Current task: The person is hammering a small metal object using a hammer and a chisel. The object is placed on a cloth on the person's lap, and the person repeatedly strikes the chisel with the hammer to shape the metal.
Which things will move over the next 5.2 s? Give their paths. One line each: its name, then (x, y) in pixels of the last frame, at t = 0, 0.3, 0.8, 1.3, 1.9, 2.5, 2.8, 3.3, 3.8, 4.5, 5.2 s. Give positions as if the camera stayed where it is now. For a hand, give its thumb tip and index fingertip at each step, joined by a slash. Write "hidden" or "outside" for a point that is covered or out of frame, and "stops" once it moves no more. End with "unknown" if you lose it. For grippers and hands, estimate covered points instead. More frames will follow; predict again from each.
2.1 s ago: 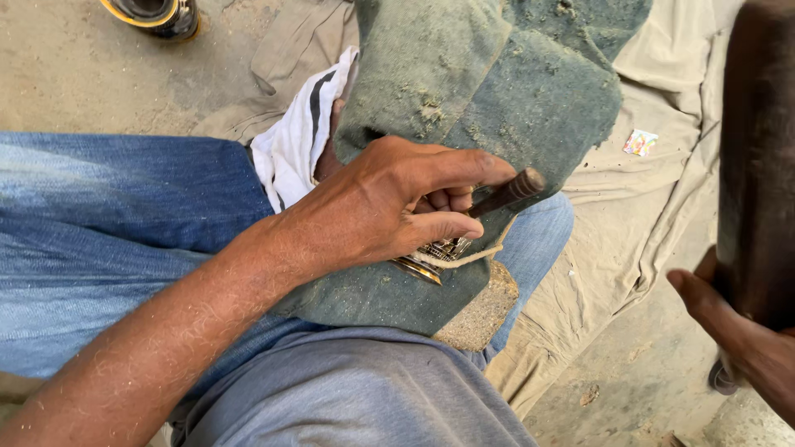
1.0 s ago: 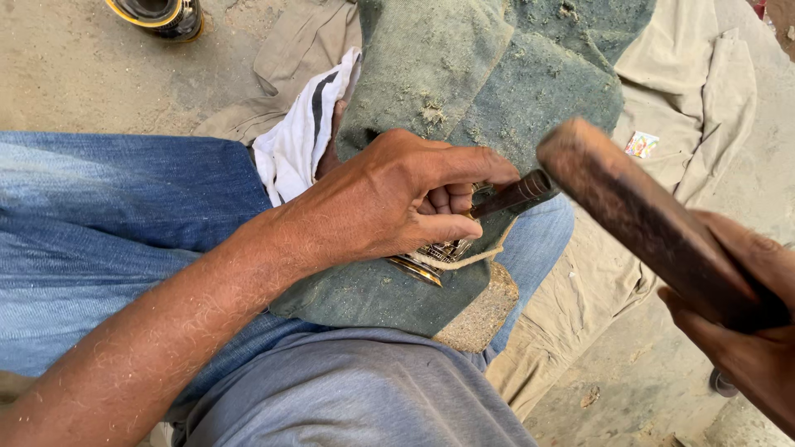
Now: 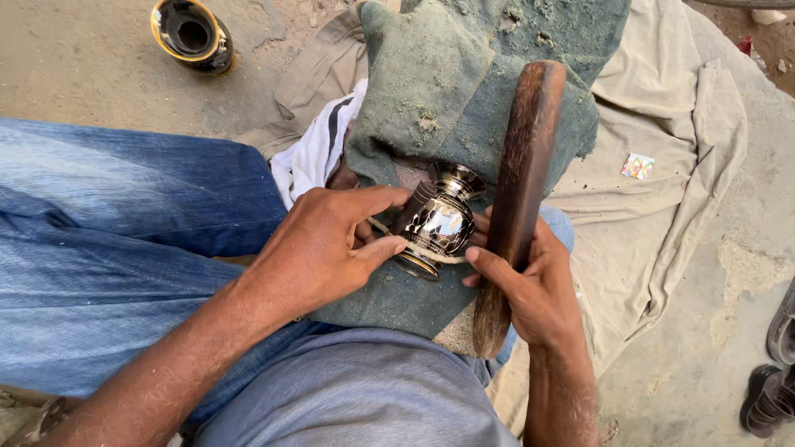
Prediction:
dark wooden mallet stick: (519, 205) (524, 205) (676, 256) (669, 218) (598, 258) (612, 248) (665, 280) (640, 240) (667, 232) (601, 241) (609, 232)
small dark-handled chisel: (414, 207) (418, 187) (487, 186) (502, 202) (508, 225) (510, 223) (507, 213) (505, 221) (507, 215) stops
engraved black and gold metal vase: (439, 223) (438, 223) (442, 247) stops
left hand: (396, 250)/(406, 199) (404, 230)/(415, 185) (472, 229)/(488, 171) (478, 240)/(503, 193) (478, 250)/(511, 207) (475, 251)/(510, 207) (478, 246)/(508, 198) (474, 251)/(504, 208) (479, 246)/(506, 202) (473, 245)/(500, 197) (474, 245)/(501, 197)
right hand: (474, 249)/(487, 212) (483, 261)/(497, 218) (599, 288)/(642, 241) (585, 282)/(606, 257) (598, 288)/(614, 267) (583, 296)/(605, 255) (601, 290)/(641, 248) (599, 290)/(616, 250) (593, 285)/(619, 251) (594, 291)/(611, 264) (601, 288)/(624, 265)

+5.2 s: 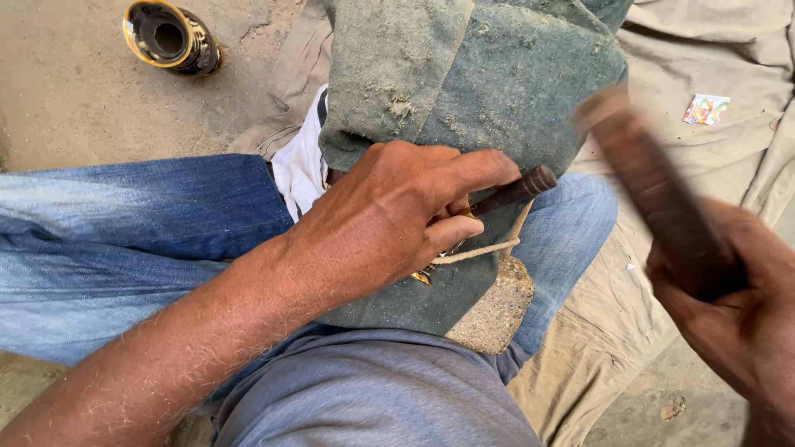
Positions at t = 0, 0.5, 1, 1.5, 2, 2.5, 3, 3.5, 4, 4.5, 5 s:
dark wooden mallet stick: (661, 199) (737, 181) (758, 193) (664, 203) (658, 210) (694, 203) (724, 204) (682, 214) (781, 228) (789, 235) (736, 255)
small dark-handled chisel: (513, 192) (516, 196) (519, 192) (517, 195) (509, 195) (513, 198) (518, 199) (520, 202) (524, 208) (526, 217) (527, 224)
left hand: (482, 234)/(508, 178) (483, 234)/(516, 174) (484, 233)/(516, 173) (485, 234)/(517, 180) (473, 234)/(511, 170) (480, 237)/(517, 176) (486, 238)/(525, 179) (482, 230)/(531, 175) (492, 244)/(536, 186) (486, 248)/(546, 191) (484, 256)/(547, 198)
right hand: (651, 266)/(680, 237) (668, 255)/(710, 198) (670, 248)/(703, 207) (664, 266)/(704, 233) (664, 279)/(712, 235) (660, 267)/(714, 233) (670, 275)/(712, 244) (661, 280)/(713, 240) (671, 276)/(723, 255) (674, 292)/(722, 266) (683, 304)/(731, 290)

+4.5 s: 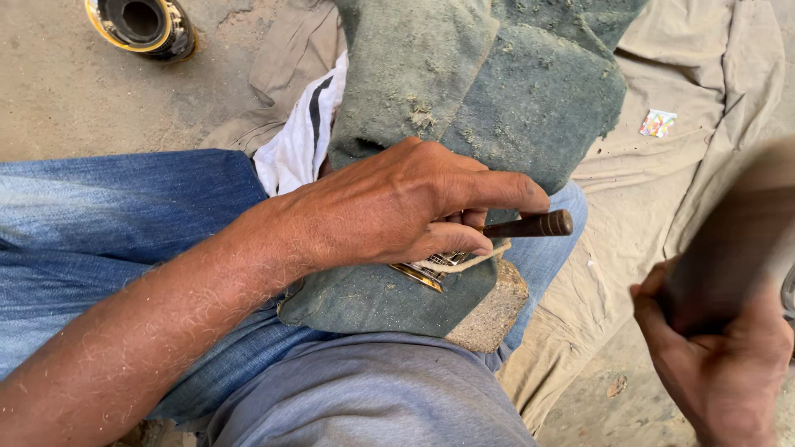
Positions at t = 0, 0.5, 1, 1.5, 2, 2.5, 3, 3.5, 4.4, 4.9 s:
dark wooden mallet stick: (733, 242) (688, 257) (650, 256) (713, 236) (686, 197) (627, 245) (697, 262) (709, 241) (627, 235) (662, 230)
small dark-handled chisel: (527, 227) (526, 234) (514, 167) (507, 172) (517, 194) (525, 202) stops
left hand: (486, 256)/(547, 204) (483, 264)/(547, 210) (487, 219)/(516, 152) (485, 224)/(514, 166) (481, 231)/(522, 172) (486, 234)/(536, 182) (481, 234)/(527, 190) (486, 229)/(529, 191) (489, 228)/(533, 189) (492, 229)/(540, 180)
right hand: (638, 291)/(680, 268) (643, 300)/(683, 288) (578, 294)/(605, 269) (613, 277)/(679, 219) (623, 278)/(638, 253) (620, 293)/(647, 255) (620, 291)/(653, 254) (620, 294)/(647, 257) (623, 289)/(657, 247) (637, 275)/(663, 267)

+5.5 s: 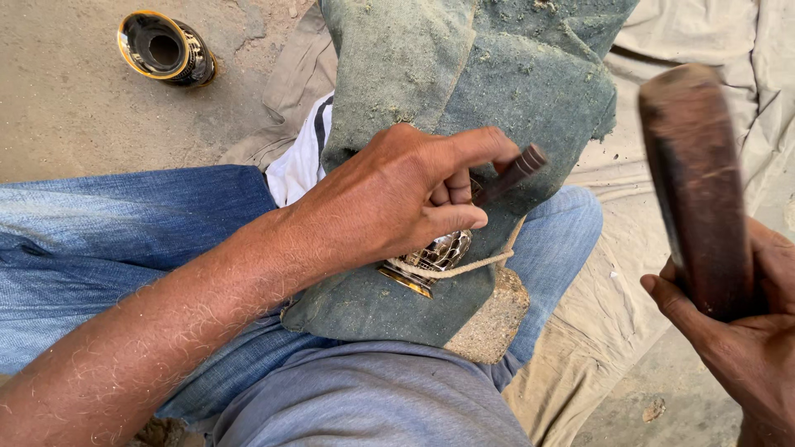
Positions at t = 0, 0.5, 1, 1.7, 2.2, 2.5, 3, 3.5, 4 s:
dark wooden mallet stick: (698, 199) (675, 218) (722, 210) (776, 267) (792, 278) (786, 323) (775, 354) (747, 259) (688, 172)
small dark-handled chisel: (509, 176) (524, 197) (531, 197) (530, 193) (533, 193) (536, 194) (547, 155) (507, 165) (512, 163)
left hand: (479, 227)/(512, 162) (489, 229)/(532, 174) (496, 223)/(543, 175) (495, 228)/(536, 178) (499, 232)/(539, 179) (497, 228)/(542, 174) (504, 215)/(544, 140) (484, 215)/(501, 162) (485, 213)/(519, 147)
right hand: (644, 278)/(671, 266) (665, 281)/(696, 274) (663, 291)/(686, 279) (692, 276)/(758, 215) (708, 284)/(774, 232) (716, 285)/(750, 275) (727, 316)/(733, 313) (676, 269)/(731, 213) (669, 251)/(701, 212)

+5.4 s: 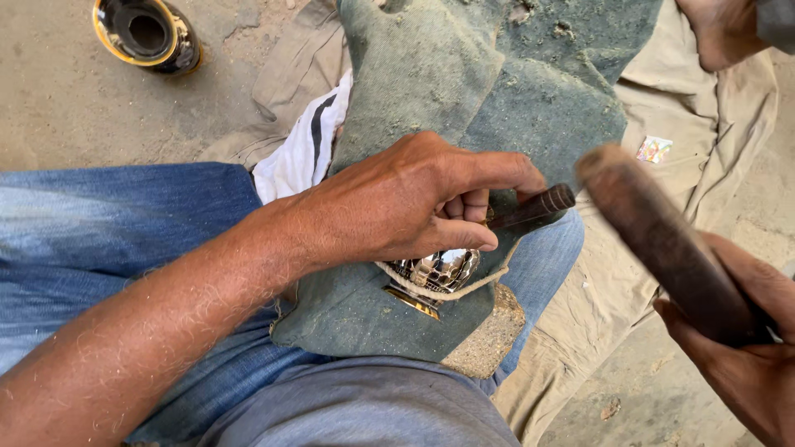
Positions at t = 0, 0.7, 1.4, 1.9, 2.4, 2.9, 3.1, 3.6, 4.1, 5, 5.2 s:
dark wooden mallet stick: (673, 248) (744, 250) (640, 213) (625, 225) (643, 214) (698, 224) (641, 240) (675, 250) (690, 277) (631, 280) (687, 278)
small dark-handled chisel: (532, 209) (535, 221) (528, 196) (525, 197) (524, 192) (531, 205) (537, 212) (537, 210) (542, 220) (546, 233) (539, 214)
left hand: (493, 247)/(540, 192) (491, 259)/(550, 204) (502, 235)/(537, 179) (492, 239)/(531, 183) (493, 233)/(530, 182) (494, 241)/(527, 193) (502, 244)/(542, 197) (498, 246)/(529, 201) (496, 251)/(548, 207) (497, 258)/(545, 224) (499, 247)/(532, 205)
right hand: (655, 304)/(683, 279) (653, 307)/(709, 247) (614, 281)/(649, 227) (622, 281)/(643, 267) (619, 289)/(640, 249) (617, 286)/(642, 269) (604, 297)/(631, 267) (605, 301)/(642, 253) (601, 321)/(640, 281) (580, 329)/(616, 290) (594, 313)/(626, 296)

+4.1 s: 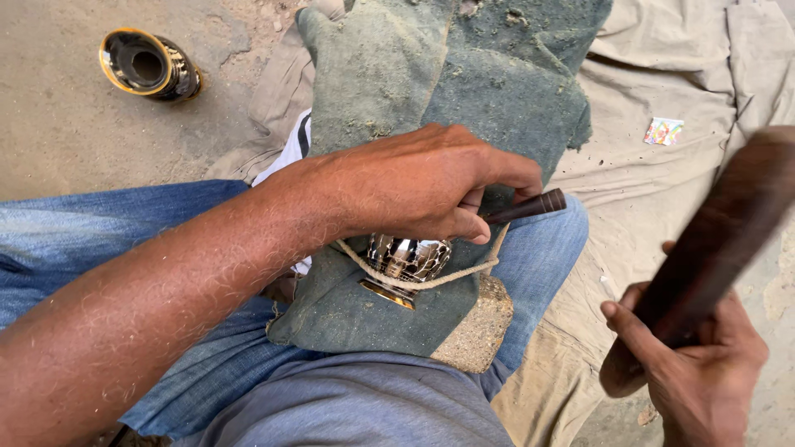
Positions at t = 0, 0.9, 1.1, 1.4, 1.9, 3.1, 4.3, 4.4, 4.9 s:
dark wooden mallet stick: (702, 261) (640, 268) (699, 261) (615, 257) (655, 258) (718, 186) (706, 307) (726, 243) (741, 238)
small dark-handled chisel: (524, 209) (529, 222) (521, 203) (521, 205) (525, 209) (503, 178) (483, 192) (477, 194) (484, 199)
left hand: (481, 243)/(529, 195) (481, 250)/(528, 212) (483, 239)/(514, 194) (480, 240)/(518, 194) (479, 245)/(526, 197) (473, 225)/(503, 170) (458, 240)/(482, 185) (458, 241)/(473, 192) (458, 245)/(485, 183)
right hand: (610, 312)/(649, 268) (590, 322)/(625, 279) (602, 305)/(636, 285) (595, 309)/(628, 262) (596, 310)/(626, 273) (642, 262)/(683, 200) (663, 290)/(723, 235) (636, 293)/(674, 262) (635, 293)/(649, 294)

